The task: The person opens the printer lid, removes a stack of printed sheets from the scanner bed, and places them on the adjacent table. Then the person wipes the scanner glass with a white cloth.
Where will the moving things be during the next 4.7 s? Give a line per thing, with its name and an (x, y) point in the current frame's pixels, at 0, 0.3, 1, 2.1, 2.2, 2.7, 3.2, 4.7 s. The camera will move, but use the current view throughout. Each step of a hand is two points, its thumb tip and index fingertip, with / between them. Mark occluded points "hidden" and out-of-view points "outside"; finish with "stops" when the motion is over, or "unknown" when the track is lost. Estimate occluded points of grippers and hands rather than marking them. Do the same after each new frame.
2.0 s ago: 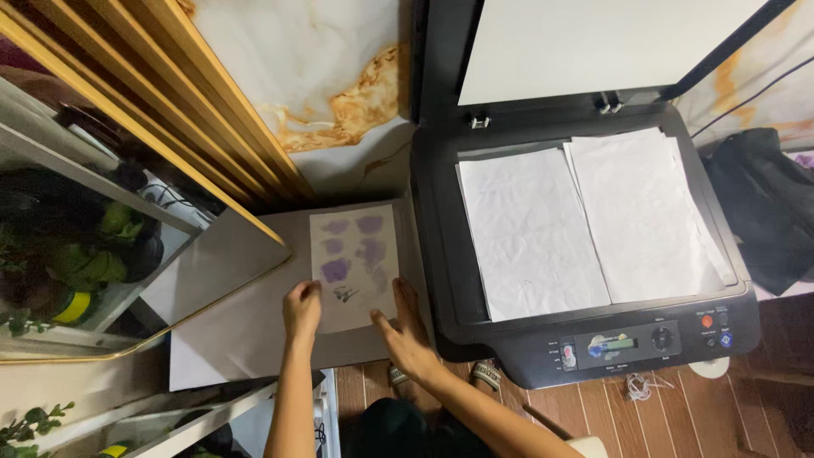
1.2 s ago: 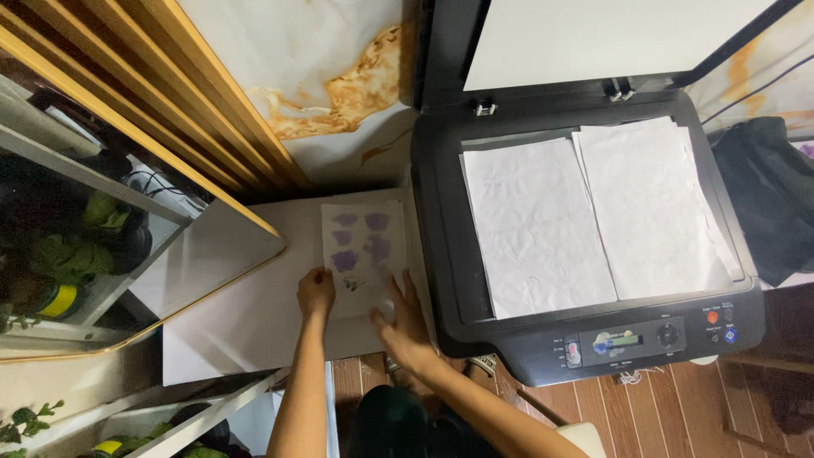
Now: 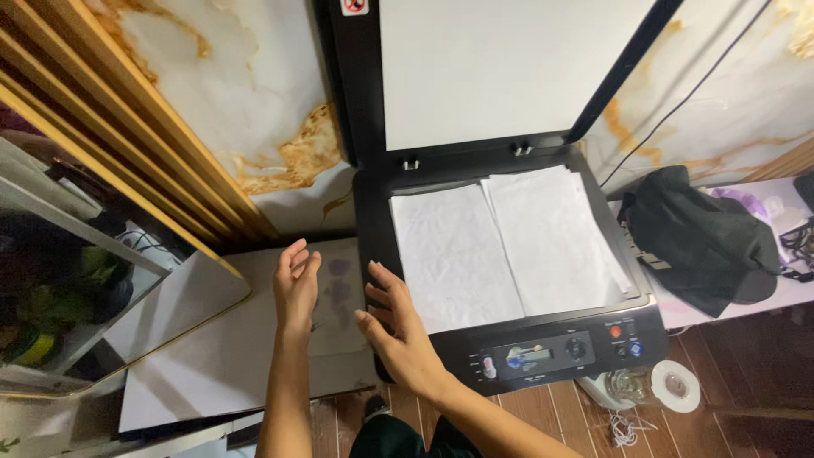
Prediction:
wrinkled white paper sheet: (455, 257) (455, 257) (446, 264) (427, 245) (422, 244) (372, 235) (296, 261) (317, 300)
left hand: (315, 257)/(303, 245) (343, 245)/(335, 232) (397, 264)/(385, 258) (397, 258)/(390, 254) (392, 258)/(385, 255) (335, 261)/(333, 256) (257, 275)/(262, 269) (294, 312)/(298, 295)
right hand: (360, 317)/(372, 267) (410, 295)/(424, 248) (483, 288)/(501, 251) (492, 278)/(507, 247) (494, 279)/(508, 249) (429, 286)/(434, 246) (326, 339)/(340, 277) (320, 339)/(345, 300)

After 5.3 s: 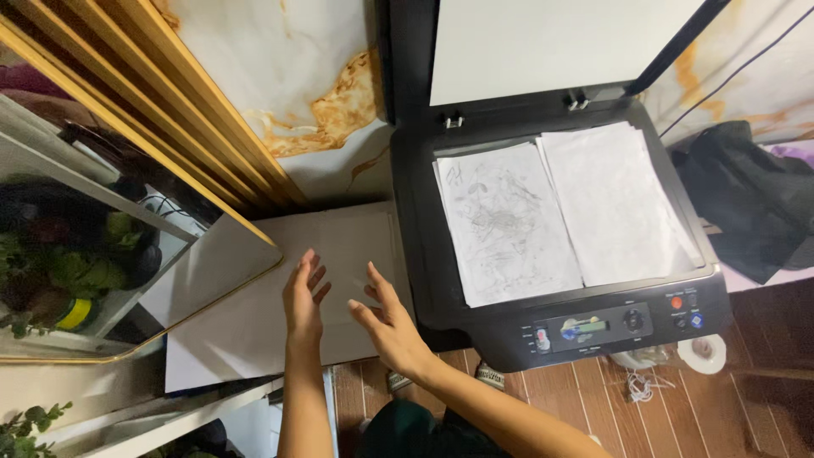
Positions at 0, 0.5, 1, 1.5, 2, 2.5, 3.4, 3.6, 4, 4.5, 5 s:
paper with gray scribbles: (507, 223) (507, 223) (507, 223) (504, 246) (506, 241) (489, 222) (404, 213) (377, 215) (329, 230) (319, 258) (336, 270)
left hand: (302, 262)/(310, 251) (355, 243)/(362, 230) (433, 243)/(415, 224) (453, 245)/(421, 225) (455, 240)/(436, 233) (428, 224)/(421, 227) (342, 227)/(343, 225) (321, 230)/(322, 232) (284, 240)/(285, 240) (287, 259)/(287, 258) (307, 283)/(305, 270)
right hand: (353, 306)/(372, 264) (455, 271)/(450, 235) (553, 261)/(549, 237) (550, 274)/(555, 243) (552, 271)/(556, 243) (556, 270)/(559, 240) (479, 259)/(475, 236) (449, 268)/(442, 243) (379, 302)/(381, 258) (352, 311)/(363, 275) (359, 311)/(375, 284)

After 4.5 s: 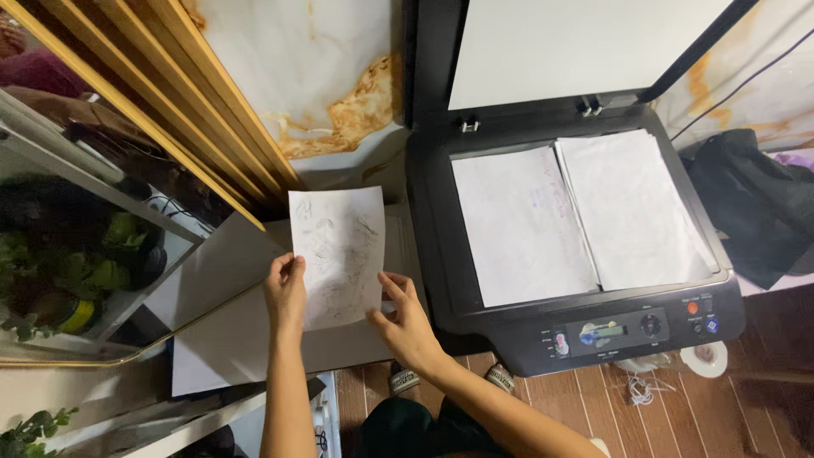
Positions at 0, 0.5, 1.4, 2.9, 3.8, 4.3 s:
paper with gray scribbles: (338, 257) (349, 267) (371, 295) stops
paper with faint pink and blue marks: (524, 225) (524, 225) (524, 225) (524, 225) (503, 244) (500, 247)
left hand: (299, 257)/(298, 256) (316, 281)/(314, 268) (328, 276)/(310, 264) (444, 220)/(437, 204) (463, 239)/(432, 219) (465, 241)/(441, 232)
right hand: (370, 310)/(380, 274) (370, 310)/(386, 283) (363, 316)/(380, 275) (536, 272)/(541, 228) (561, 275)/(576, 236) (560, 274)/(574, 235)

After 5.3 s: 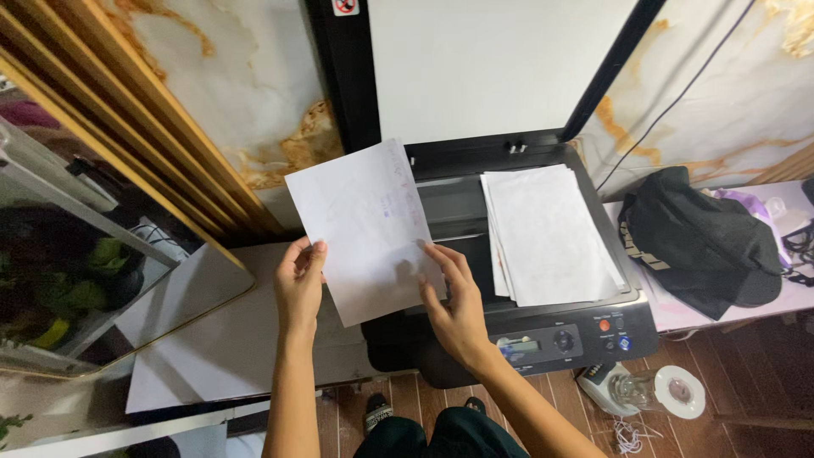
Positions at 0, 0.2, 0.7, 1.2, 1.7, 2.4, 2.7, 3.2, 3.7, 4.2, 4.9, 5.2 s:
paper with faint pink and blue marks: (362, 232) (339, 230) (281, 249) (290, 274) (312, 283) (316, 299) stops
left hand: (324, 243)/(324, 240) (302, 250)/(295, 236) (266, 263)/(255, 250) (272, 285)/(269, 279) (289, 295)/(288, 287) (290, 286)/(283, 275) (279, 262)/(287, 262) (294, 235)/(307, 226) (434, 247)/(442, 235) (496, 262)/(472, 237) (507, 250)/(483, 233) (526, 259)/(496, 236)
right hand: (422, 283)/(422, 244) (386, 290)/(394, 243) (310, 321)/(326, 264) (308, 339)/(334, 293) (324, 328)/(351, 299) (313, 323)/(344, 285) (313, 300)/(342, 260) (388, 271)/(377, 256) (506, 271)/(499, 258) (584, 279)/(604, 253) stops

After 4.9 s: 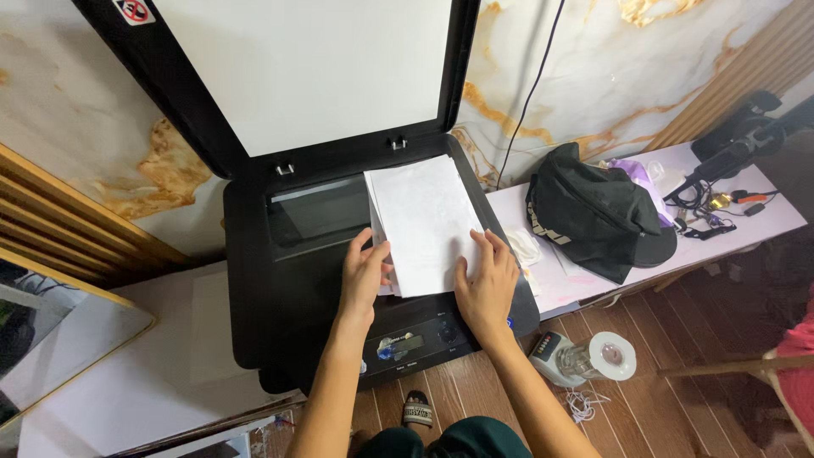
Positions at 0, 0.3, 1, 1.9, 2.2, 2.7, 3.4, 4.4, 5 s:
blank white paper sheet: (426, 225) (429, 224) (398, 212) (290, 204) (246, 208) (182, 222) (180, 274) (242, 304) (213, 319)
left hand: (387, 244)/(372, 230) (407, 250)/(381, 231) (361, 240)/(360, 243) (256, 247)/(261, 246) (222, 253)/(228, 250) (170, 271)/(178, 270) (165, 308)/(169, 304) (226, 329)/(222, 326) (202, 305)/(204, 300)
right hand: (462, 261)/(475, 232) (463, 261)/(476, 231) (461, 256)/(477, 231) (348, 249)/(354, 222) (309, 249)/(312, 220) (240, 270)/(246, 232) (189, 349)/(218, 285) (241, 349)/(271, 312) (191, 333)/(223, 288)

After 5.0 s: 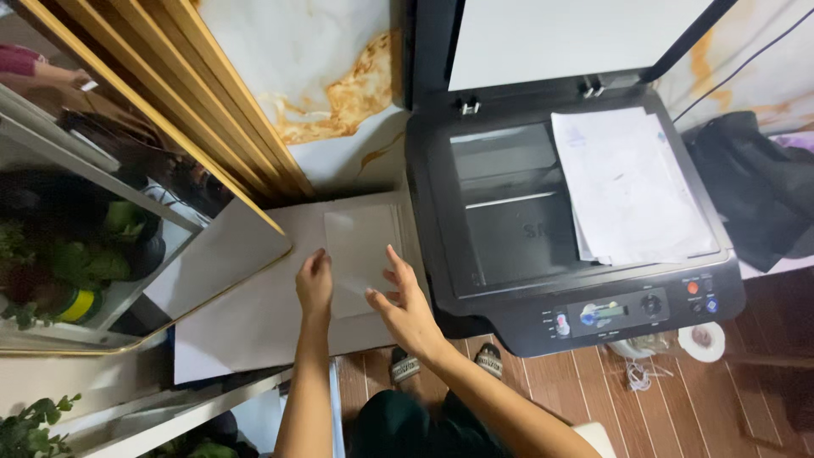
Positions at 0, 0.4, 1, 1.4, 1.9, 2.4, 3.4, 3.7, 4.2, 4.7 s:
paper with purple corner stamp: (626, 186) (626, 186) (626, 186) (626, 186) (599, 206) (600, 207) (538, 181) (493, 180) (420, 186) (357, 208)
left hand: (326, 256)/(323, 250) (329, 221)/(332, 213) (444, 192)/(447, 184) (529, 205)/(523, 193) (555, 205)/(542, 189) (577, 202)/(563, 205) (506, 190)/(501, 194) (455, 192)/(453, 197) (375, 199)/(377, 199) (315, 225)/(308, 214)
right hand: (369, 293)/(389, 246) (413, 269)/(424, 221) (542, 231)/(546, 198) (642, 224)/(647, 202) (671, 236)/(686, 213) (666, 237)/(678, 214) (630, 221)/(627, 198) (585, 221)/(579, 196) (498, 224)/(492, 198) (400, 270)/(406, 220)

